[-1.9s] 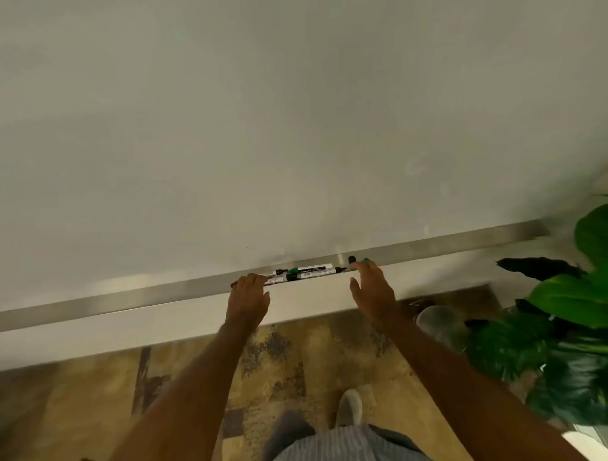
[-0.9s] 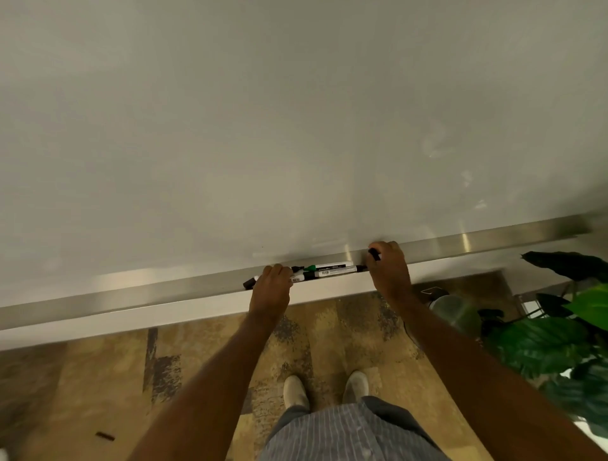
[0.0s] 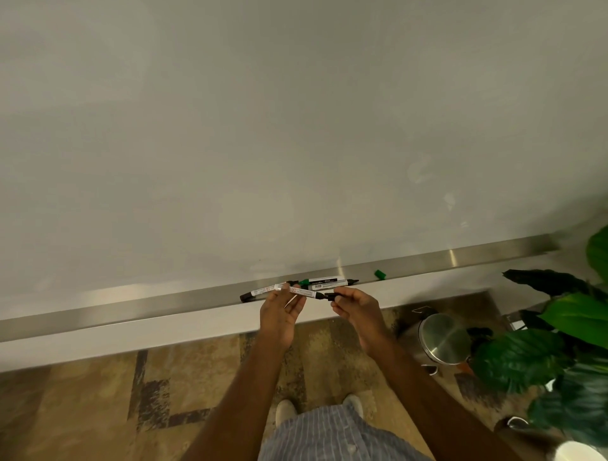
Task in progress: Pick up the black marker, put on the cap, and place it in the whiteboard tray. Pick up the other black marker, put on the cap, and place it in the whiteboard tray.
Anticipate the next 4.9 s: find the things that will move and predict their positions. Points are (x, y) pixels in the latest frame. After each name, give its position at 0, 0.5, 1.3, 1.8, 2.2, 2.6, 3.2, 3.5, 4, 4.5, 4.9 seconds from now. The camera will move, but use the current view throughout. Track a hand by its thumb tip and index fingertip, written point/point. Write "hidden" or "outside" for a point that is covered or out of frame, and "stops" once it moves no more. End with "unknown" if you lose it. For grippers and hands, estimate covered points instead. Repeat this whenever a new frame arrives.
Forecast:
white marker with black tip: (305, 293) (299, 292) (302, 295) (317, 291) (389, 262) (394, 261) (393, 266) stops
black marker cap: (332, 297) (329, 295) (323, 297) (338, 293) (412, 265) (415, 262) (418, 269) stops
white marker with black tip: (270, 289) (270, 289) (270, 289) (270, 289) (270, 289) (270, 289) (288, 279) (317, 269) (319, 289) stops
black marker cap: (246, 297) (246, 297) (246, 297) (246, 297) (246, 297) (246, 297) (246, 297) (246, 297) (252, 294) (258, 291) (280, 282)
left hand: (289, 287)/(291, 286) (284, 290)/(284, 289) (284, 289)/(288, 288) (303, 286)/(305, 285) (281, 284)/(280, 274) (267, 292)/(274, 285) (275, 292)/(283, 280) (312, 277)/(315, 275) (250, 300)/(259, 291) (257, 297)/(263, 294) (282, 288)/(284, 280)
right hand: (338, 299)/(337, 291) (335, 300)/(334, 289) (329, 300)/(328, 292) (344, 296)/(342, 289) (412, 268)/(413, 264) (419, 261)/(416, 264) (383, 266)/(380, 264) (313, 277)/(310, 276) (316, 282)/(312, 283) (318, 292)/(313, 280) (321, 291)/(318, 281)

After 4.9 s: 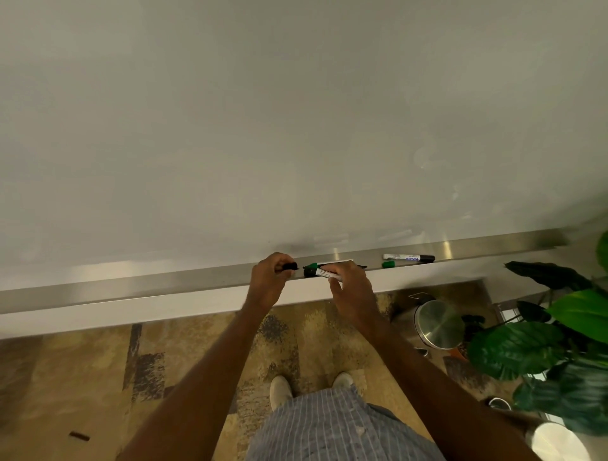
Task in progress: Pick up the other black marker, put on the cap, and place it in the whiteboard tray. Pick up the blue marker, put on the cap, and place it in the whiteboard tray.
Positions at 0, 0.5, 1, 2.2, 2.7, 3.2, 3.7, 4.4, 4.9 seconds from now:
white marker with black tip: (328, 274) (331, 280) (340, 292) (404, 248) (406, 249) (412, 251) stops
black marker cap: (289, 266) (306, 275) (327, 284) (392, 247) stops
white marker with blue label: (346, 268) (346, 268) (346, 268) (346, 268) (346, 268) (346, 268) (334, 263) (355, 263) (342, 278)
left hand: (291, 272)/(292, 264) (308, 281)/(310, 271) (321, 276)/(325, 279) (314, 274)/(313, 267) (309, 273)/(312, 270) (306, 277)/(311, 270) (302, 270)/(309, 268) (310, 266)/(312, 265) (310, 265)/(311, 268)
right hand: (331, 277)/(328, 266) (336, 281)/(331, 272) (340, 289)/(338, 285) (409, 249)/(407, 245) (404, 252)/(404, 249) (345, 277)/(341, 263) (339, 267)/(339, 260) (354, 263)/(361, 257) (345, 280)/(342, 274)

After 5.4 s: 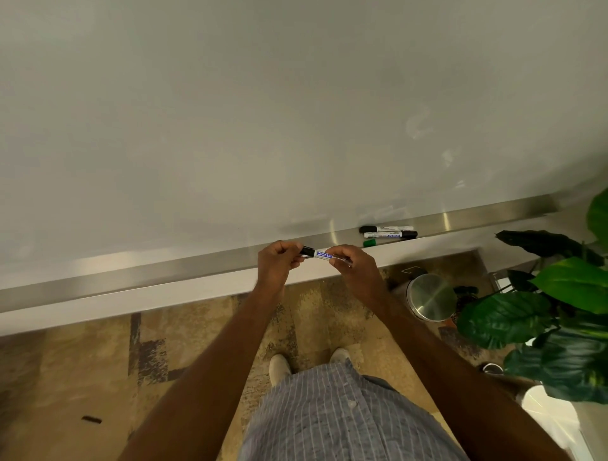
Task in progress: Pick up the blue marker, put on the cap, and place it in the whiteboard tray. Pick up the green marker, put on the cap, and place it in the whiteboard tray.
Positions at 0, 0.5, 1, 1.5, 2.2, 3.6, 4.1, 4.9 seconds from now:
white marker with blue label: (329, 256) (392, 224) stops
dark marker cap: (307, 252) (373, 226) stops
white marker with green tip: (314, 249) (314, 249) (314, 249) (314, 249) (308, 252) (305, 262) (304, 267) (273, 253)
green marker cap: (370, 242) (370, 242) (370, 242) (360, 243) (308, 246) (277, 262) (279, 267) (248, 255)
left hand: (298, 246)/(301, 248) (309, 255)/(311, 247) (306, 253)/(314, 249) (308, 251)/(315, 249) (305, 250)/(307, 243) (272, 266)/(274, 262) (269, 267)/(273, 265) (236, 257)/(239, 252)
right hand: (331, 259)/(327, 254) (401, 225)/(399, 221) (402, 228)/(400, 222) (364, 251)/(359, 241) (313, 248)/(313, 245) (306, 267)/(301, 256) (300, 272)/(297, 262) (283, 257)/(278, 253)

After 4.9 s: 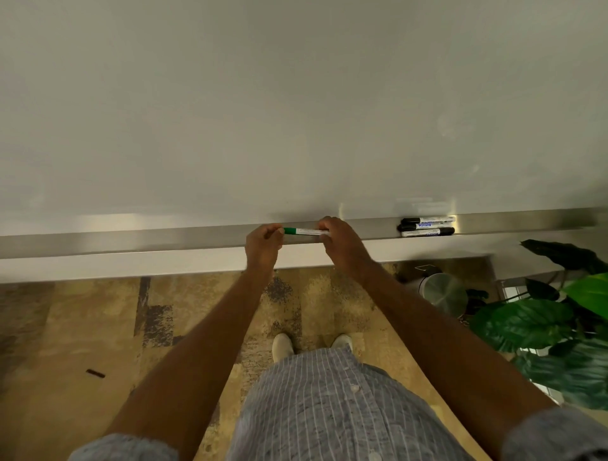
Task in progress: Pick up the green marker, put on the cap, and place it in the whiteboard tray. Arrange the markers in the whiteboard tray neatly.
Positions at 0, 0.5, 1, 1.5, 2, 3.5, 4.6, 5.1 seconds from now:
white marker with black tip: (425, 232) (425, 232) (425, 232) (415, 233) (338, 226) (266, 235) stops
black marker cap: (447, 231) (447, 231) (447, 231) (443, 232) (326, 228) hidden hidden hidden
white marker with black tip: (429, 225) (429, 225) (429, 225) (429, 225) (429, 225) (429, 225) (399, 231) (324, 240)
black marker cap: (406, 227) (406, 227) (406, 227) (406, 227) (406, 227) (406, 227) (384, 229) (309, 239)
white marker with blue label: (433, 220) (433, 220) (433, 220) (433, 220) (433, 220) (425, 221) (397, 227) (324, 235)
dark marker cap: (410, 221) (410, 221) (410, 221) (410, 221) (410, 221) (410, 220) (381, 228) (309, 236)
left hand: (278, 231)/(280, 226) (287, 241)/(297, 233) (285, 242)/(296, 235) (286, 241)/(296, 234) (287, 242)/(296, 235) (304, 238)/(313, 229) (291, 242)/(301, 231) (242, 247)/(256, 233)
right hand: (325, 237)/(319, 232) (323, 235)/(313, 230) (404, 240)/(404, 227) (415, 239)/(408, 227) (334, 226)/(333, 221) (422, 228)/(428, 215) (402, 228)/(390, 222) (332, 237)/(320, 229)

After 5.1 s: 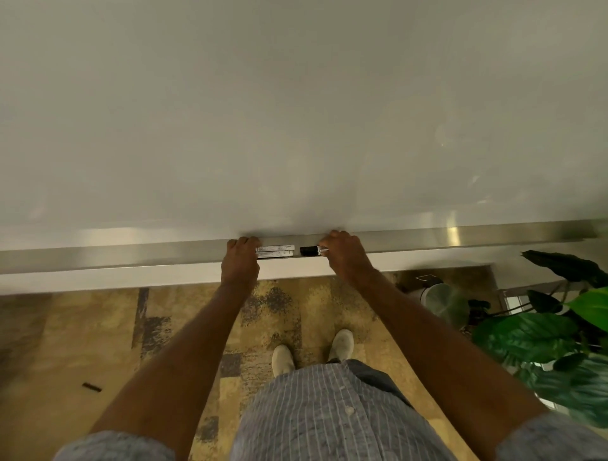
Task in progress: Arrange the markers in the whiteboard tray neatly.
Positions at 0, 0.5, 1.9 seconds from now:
white marker with black tip: (324, 254) (310, 254) (310, 254)
black marker cap: (309, 254) (288, 255) (288, 255)
white marker with blue label: (324, 248) (315, 243) (304, 250)
dark marker cap: (309, 249) (300, 240) (282, 250)
left hand: (241, 261)/(255, 248) (237, 262)/(251, 248) (225, 259)/(238, 247)

